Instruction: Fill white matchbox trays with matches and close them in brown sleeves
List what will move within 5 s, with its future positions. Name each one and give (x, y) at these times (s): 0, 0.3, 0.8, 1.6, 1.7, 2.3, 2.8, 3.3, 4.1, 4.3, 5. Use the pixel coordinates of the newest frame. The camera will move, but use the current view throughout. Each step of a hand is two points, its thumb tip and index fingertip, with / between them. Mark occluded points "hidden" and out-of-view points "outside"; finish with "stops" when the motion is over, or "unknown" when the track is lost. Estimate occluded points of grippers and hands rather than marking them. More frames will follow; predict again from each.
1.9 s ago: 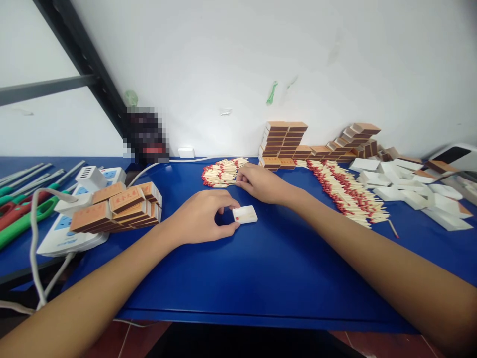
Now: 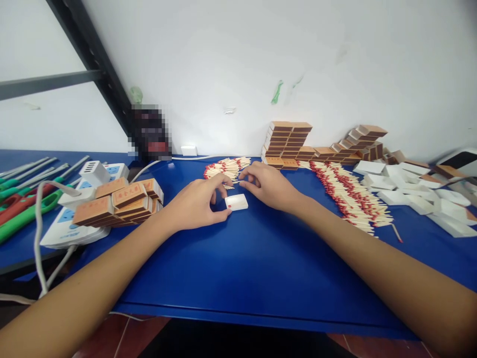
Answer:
white matchbox tray: (237, 203) (234, 200) (234, 200) (233, 199) (234, 199) (230, 199) (227, 205) (237, 207) (239, 207) stops
small bunch of red-tipped matches: (236, 182) (235, 183) (232, 184) (233, 182) (233, 182) (231, 197) hidden hidden hidden hidden hidden
small bunch of red-tipped matches: hidden hidden hidden hidden hidden hidden (223, 190) (253, 189) (256, 192) (260, 188) (244, 206)
left hand: (228, 211)/(233, 188) (226, 209)/(230, 188) (227, 209)/(230, 188) (226, 208)/(232, 184) (226, 208)/(232, 184) (223, 207)/(230, 175) (218, 213)/(230, 176) (227, 216)/(240, 178) (229, 216)/(240, 183) (230, 216)/(241, 183) (231, 218)/(245, 183)
right hand: (242, 184)/(242, 185) (242, 181)/(243, 184) (235, 183)/(236, 185) (238, 182)/(239, 182) (238, 182)/(239, 182) (236, 193)/(237, 195) (222, 190)/(226, 189) (257, 188)/(259, 191) (269, 191)/(269, 195) (273, 187)/(272, 191) (254, 203)/(254, 207)

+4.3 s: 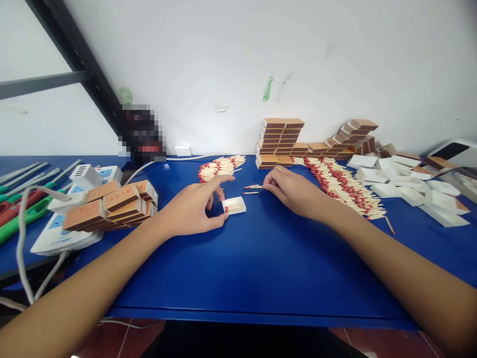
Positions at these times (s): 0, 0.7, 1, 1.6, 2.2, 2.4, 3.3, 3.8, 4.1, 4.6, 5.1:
small bunch of red-tipped matches: (254, 187) (239, 205) (239, 207) hidden hidden hidden hidden hidden hidden hidden hidden
right hand: (267, 185)/(267, 190) (248, 202)/(249, 206) (246, 205)/(246, 209) (249, 191)/(258, 197) (253, 193)/(258, 198) (256, 194)/(259, 194) (241, 190)/(242, 191) (228, 184)/(235, 188) (226, 182)/(231, 184) (235, 182)/(239, 185) (236, 184)/(241, 185)

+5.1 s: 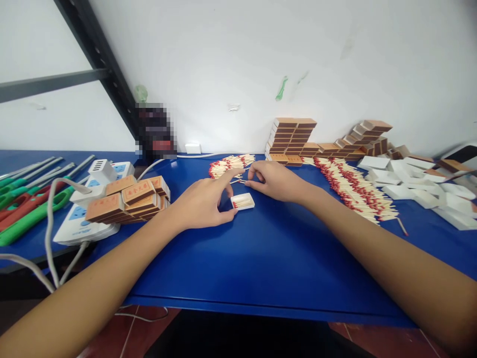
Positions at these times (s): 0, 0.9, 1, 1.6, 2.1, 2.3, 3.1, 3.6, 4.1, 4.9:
left hand: (233, 211)/(247, 174) (229, 205)/(241, 167) (228, 205)/(240, 167) (227, 211)/(245, 172) (226, 208)/(240, 169) stops
right hand: (247, 182)/(251, 183) (238, 183)/(241, 184) (239, 182)/(240, 182) (231, 185)/(231, 188) (239, 184)/(242, 186) (244, 181)/(248, 185) (238, 181)/(243, 184) (241, 167)/(238, 167) (237, 182)/(240, 180) (248, 179)/(251, 182)

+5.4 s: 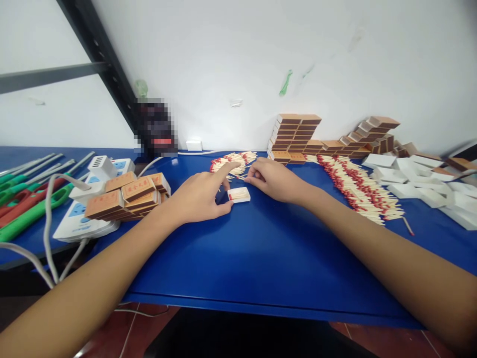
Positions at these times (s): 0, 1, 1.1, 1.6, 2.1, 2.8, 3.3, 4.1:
white matchbox tray: (239, 195) (239, 194) (240, 193) (239, 194) (240, 195) (240, 195) (239, 193) (217, 163)
left hand: (227, 202)/(242, 166) (227, 202)/(242, 166) (227, 202)/(242, 166) (228, 202)/(242, 166) (227, 202)/(243, 166) (227, 202)/(243, 167) (227, 202)/(241, 164) (209, 171)/(204, 131)
right hand: (247, 178)/(251, 181) (250, 181)/(254, 180) (249, 181)/(252, 180) (247, 181)/(253, 183) (247, 176)/(249, 177) (236, 175)/(236, 175) (242, 173)/(245, 176) (217, 192)/(224, 192)

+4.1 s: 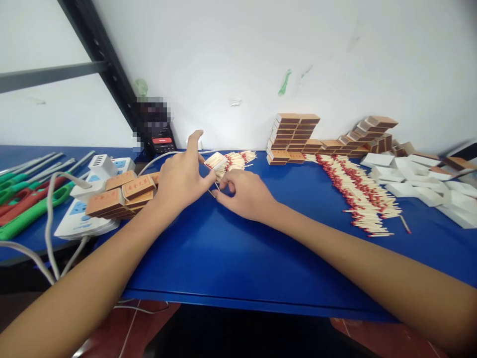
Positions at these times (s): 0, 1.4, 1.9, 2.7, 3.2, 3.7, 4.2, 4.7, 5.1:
white matchbox tray: (216, 163) (231, 174) (221, 162) (234, 182) (239, 185) (243, 195) (241, 194) (243, 196) (239, 193)
left hand: (208, 171)/(203, 132) (222, 182)/(219, 143) (213, 172)/(205, 139) (224, 189)/(224, 154) (229, 192)/(230, 154) (233, 201)/(240, 165) (230, 199)/(238, 159) (232, 204)/(243, 165) (228, 200)/(237, 160)
right hand: (216, 192)/(223, 192) (241, 165)/(242, 168) (222, 183)/(225, 184) (252, 169)/(257, 173) (245, 180)/(248, 184) (247, 179)/(250, 182) (246, 187)/(248, 190) (244, 180)/(246, 184) (242, 185)/(245, 189)

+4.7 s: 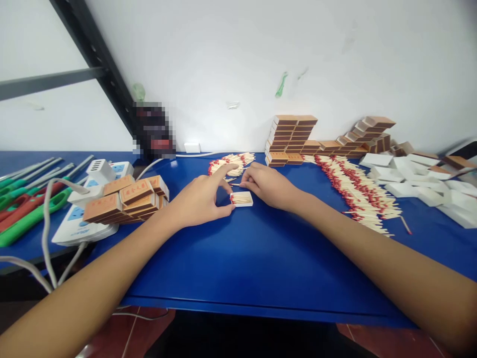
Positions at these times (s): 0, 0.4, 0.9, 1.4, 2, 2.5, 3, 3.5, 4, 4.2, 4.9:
right hand: (242, 183)/(245, 186) (241, 188)/(244, 192) (234, 185)/(231, 187) (239, 180)/(239, 181) (243, 180)/(244, 184) (242, 184)/(242, 187) (243, 189)/(245, 193) (240, 192)/(242, 196) (240, 190)/(238, 193) (237, 191)/(227, 199) (239, 193)/(232, 205)

